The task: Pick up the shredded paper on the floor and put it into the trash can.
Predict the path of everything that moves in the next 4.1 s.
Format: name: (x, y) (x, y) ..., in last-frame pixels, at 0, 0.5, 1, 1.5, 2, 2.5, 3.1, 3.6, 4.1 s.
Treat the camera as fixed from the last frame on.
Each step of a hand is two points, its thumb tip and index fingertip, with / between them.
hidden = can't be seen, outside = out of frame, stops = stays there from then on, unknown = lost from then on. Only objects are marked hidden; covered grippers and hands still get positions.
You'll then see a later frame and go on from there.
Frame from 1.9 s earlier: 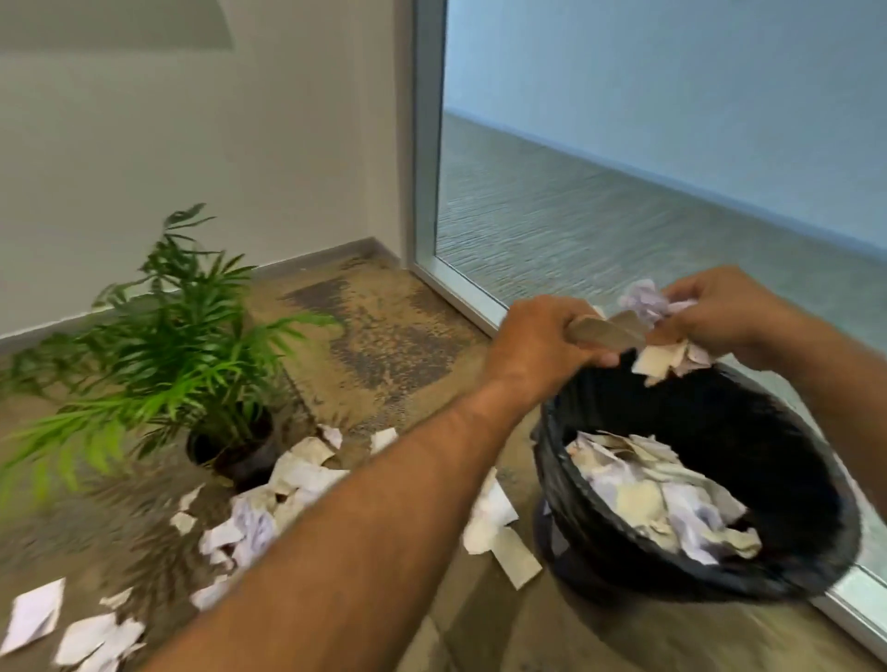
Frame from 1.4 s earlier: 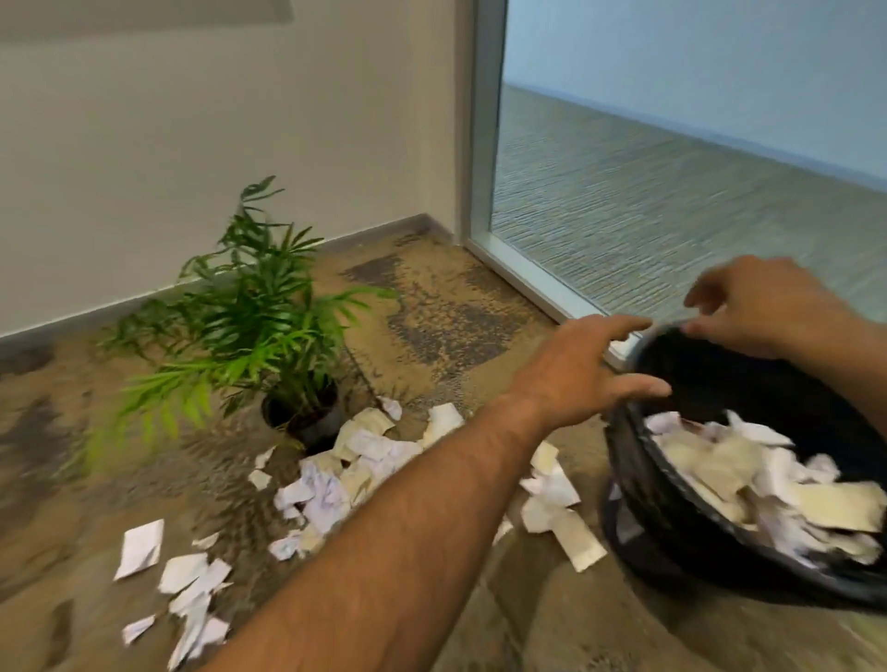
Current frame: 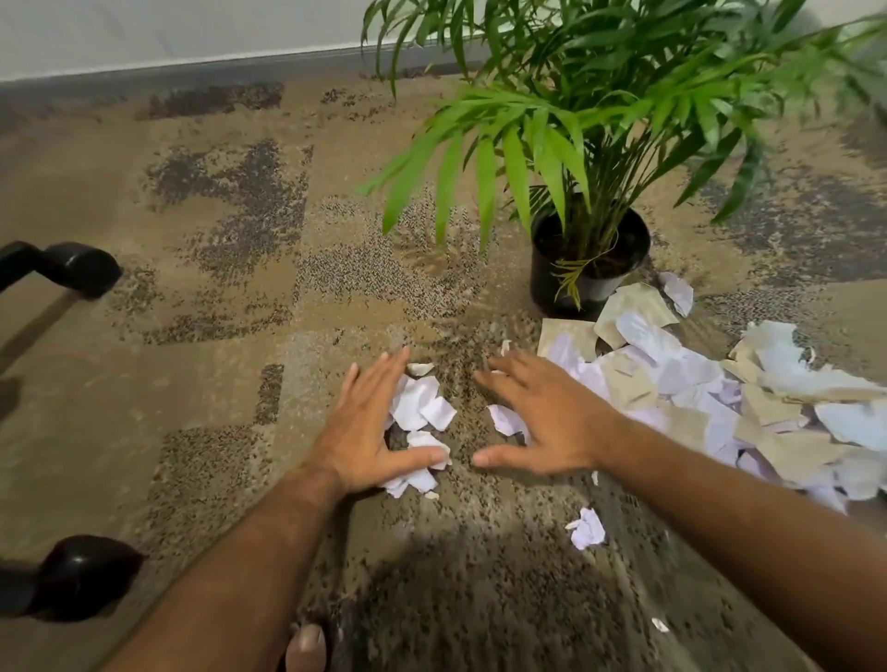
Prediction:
handful of white paper scraps: (419, 416) (443, 431) (478, 374) hidden hidden hidden hidden hidden hidden
handful of white and tan paper scraps: (510, 420) (549, 420) (599, 420) hidden hidden hidden hidden hidden hidden
handful of white and tan paper scraps: hidden hidden hidden hidden hidden hidden (610, 444) (610, 444) (662, 412)
handful of lilac-white paper scraps: hidden hidden hidden hidden hidden hidden (680, 449) (680, 449) (703, 440)
left hand: (445, 449)/(407, 345) (473, 398)/(448, 392) (491, 351)/(467, 356) outside unknown
right hand: (476, 453)/(477, 368) (479, 421)/(499, 418) (528, 334)/(574, 387) unknown

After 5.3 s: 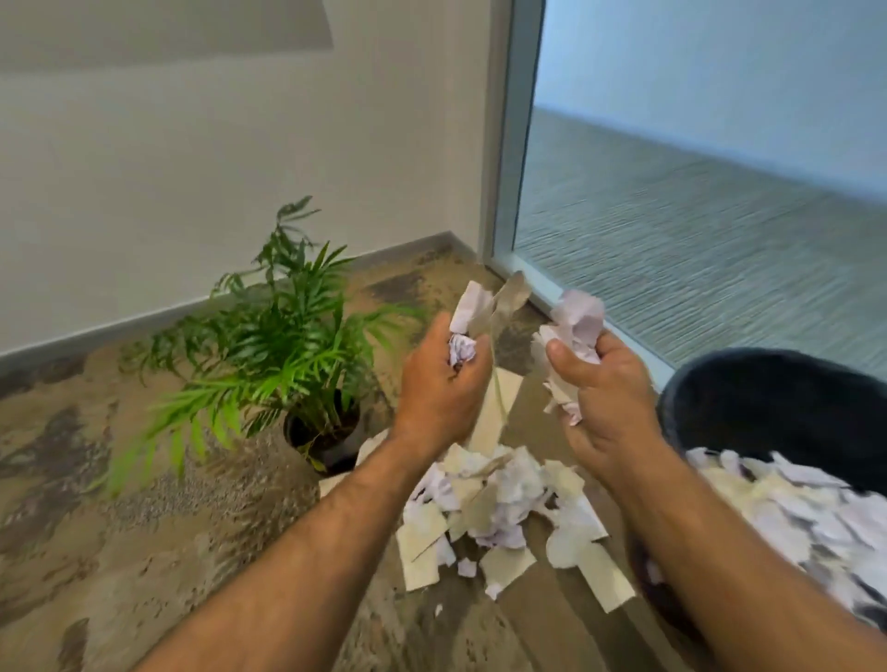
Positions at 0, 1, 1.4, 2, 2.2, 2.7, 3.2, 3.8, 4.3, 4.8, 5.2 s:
handful of tan and white paper scraps: hidden (425, 546) (425, 546) (425, 546) (425, 546) (435, 527) (412, 548) (523, 381) hidden hidden hidden
handful of lilac and tan paper scraps: hidden hidden (495, 519) (495, 519) (495, 519) (491, 512) (501, 510) (620, 382) (853, 511) hidden hidden
left hand: (486, 337)/(481, 334) (554, 409)/(552, 394) (344, 629)/(327, 588) (339, 568)/(329, 578) (410, 542)/(389, 517) (449, 543)/(439, 521) (428, 530)/(421, 533) (533, 358)/(533, 373) outside/(813, 398) (551, 409)/(538, 406) (418, 488)/(428, 458)
right hand: (543, 347)/(552, 321) (598, 414)/(596, 380) (432, 630)/(428, 592) (440, 585)/(449, 585) (470, 562)/(488, 522) (469, 535)/(472, 491) (501, 522)/(491, 506) (608, 378)/(599, 373) (844, 481)/(824, 451) (597, 373)/(593, 356) (491, 443)/(487, 426)

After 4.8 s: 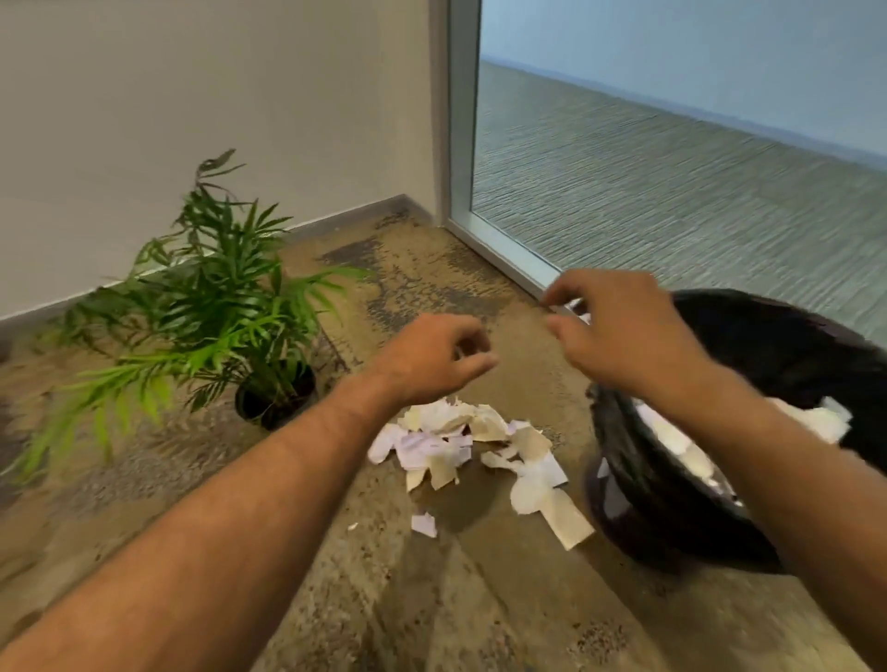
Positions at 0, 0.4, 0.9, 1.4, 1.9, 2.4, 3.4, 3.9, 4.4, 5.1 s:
small handful of lilac and tan paper scraps: (300, 467) (300, 467) (300, 467) (300, 467) (300, 467) (297, 478) (324, 465) (333, 464) (441, 387) hidden
handful of cream and tan paper scraps: (547, 496) (547, 496) (547, 496) (547, 496) (547, 496) (547, 496) (532, 474) (534, 471) (550, 391) (779, 460)
left hand: (500, 359)/(488, 357) (377, 450)/(387, 420) (389, 460)/(404, 438) (327, 535)/(343, 473) (339, 501)/(329, 500) (280, 495)/(268, 476) (360, 464)/(314, 433) (338, 458)/(331, 450) (448, 369)/(444, 391) (753, 417)/(751, 364)
right hand: (542, 318)/(538, 301) (447, 399)/(443, 383) (488, 462)/(488, 444) (401, 536)/(408, 508) (364, 510)/(358, 501) (348, 515)/(353, 524) (505, 467)/(557, 454) (531, 468)/(542, 484) (550, 380)/(542, 418) (762, 400)/(806, 418)

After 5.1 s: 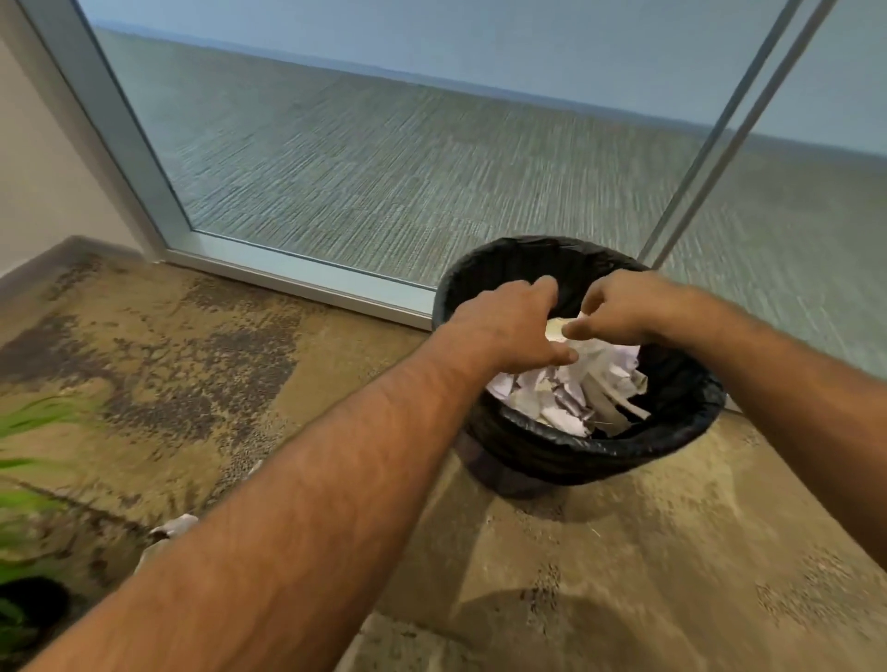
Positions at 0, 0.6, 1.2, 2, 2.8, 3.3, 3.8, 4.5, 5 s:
bunch of white and cream paper scraps: (306, 485) (306, 485) (307, 488) (456, 174) (566, 337) hidden hidden hidden hidden
bunch of lilac and cream paper scraps: hidden (265, 572) (265, 572) (265, 572) (265, 572) (265, 572) (252, 583) (310, 307) (566, 291)
left hand: (575, 351)/(550, 303) (285, 536)/(249, 452) (265, 534)/(266, 529) (446, 210)/(414, 234) (329, 304)/(305, 278) (250, 628)/(189, 511) (239, 605)/(197, 557) (297, 323)/(264, 314) (567, 326)/(545, 280)
right hand: (569, 330)/(597, 328) (365, 478)/(315, 428) (365, 480)/(348, 479) (512, 229)/(515, 198) (330, 337)/(319, 299) (332, 596)/(258, 507) (303, 550)/(288, 548) (337, 297)/(361, 284) (580, 298)/(597, 276)

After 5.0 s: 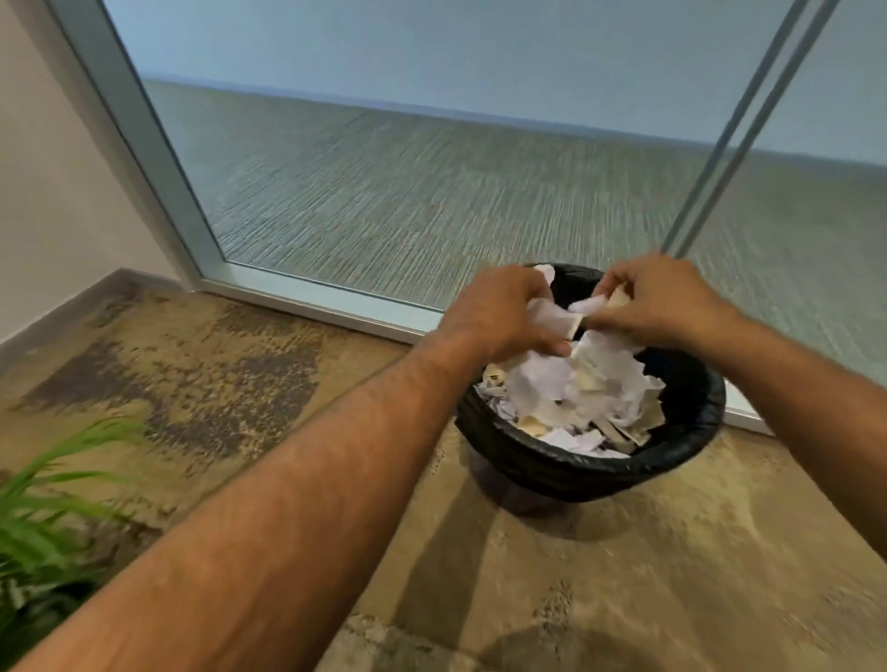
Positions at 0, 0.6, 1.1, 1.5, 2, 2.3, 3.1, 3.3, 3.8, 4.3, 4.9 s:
bunch of lilac and cream paper scraps: (565, 319) (540, 389) hidden hidden hidden hidden hidden hidden hidden hidden hidden
crumpled paper scrap: (294, 580) (294, 580) (309, 570) (298, 572) hidden hidden hidden hidden hidden hidden hidden
left hand: (568, 351)/(548, 308) (352, 385)/(344, 379) (343, 571)/(314, 557) (319, 573)/(307, 580) (298, 563)/(299, 585) (313, 555)/(305, 582) (331, 566)/(326, 598) (334, 566)/(328, 595) (373, 550)/(362, 581) (559, 291)/(545, 333) (569, 346)/(567, 320)
right hand: (581, 324)/(597, 303) (347, 429)/(347, 419) (358, 580)/(360, 566) (372, 530)/(363, 541) (309, 510)/(326, 482) (340, 504)/(336, 503) (594, 542)/(607, 529) (603, 548)/(604, 543) (634, 521)/(631, 540) (707, 285)/(698, 319) (613, 327)/(600, 329)

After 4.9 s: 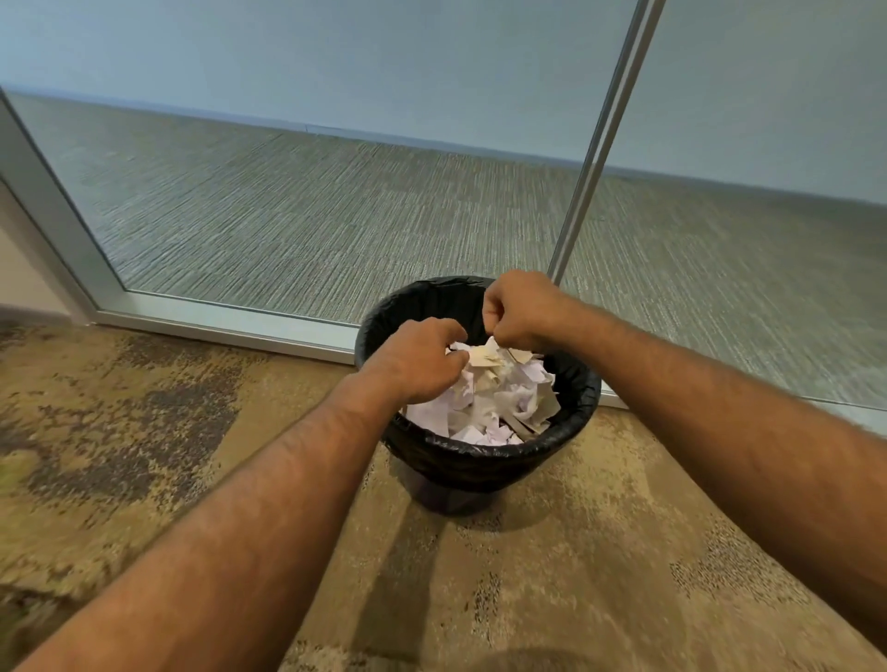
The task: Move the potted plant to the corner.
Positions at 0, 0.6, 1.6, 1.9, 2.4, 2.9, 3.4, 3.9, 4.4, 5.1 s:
left hand: (465, 350)/(465, 327) (207, 458)/(192, 429) outside outside unknown
right hand: (502, 330)/(491, 332) (182, 426)/(167, 391) outside outside unknown

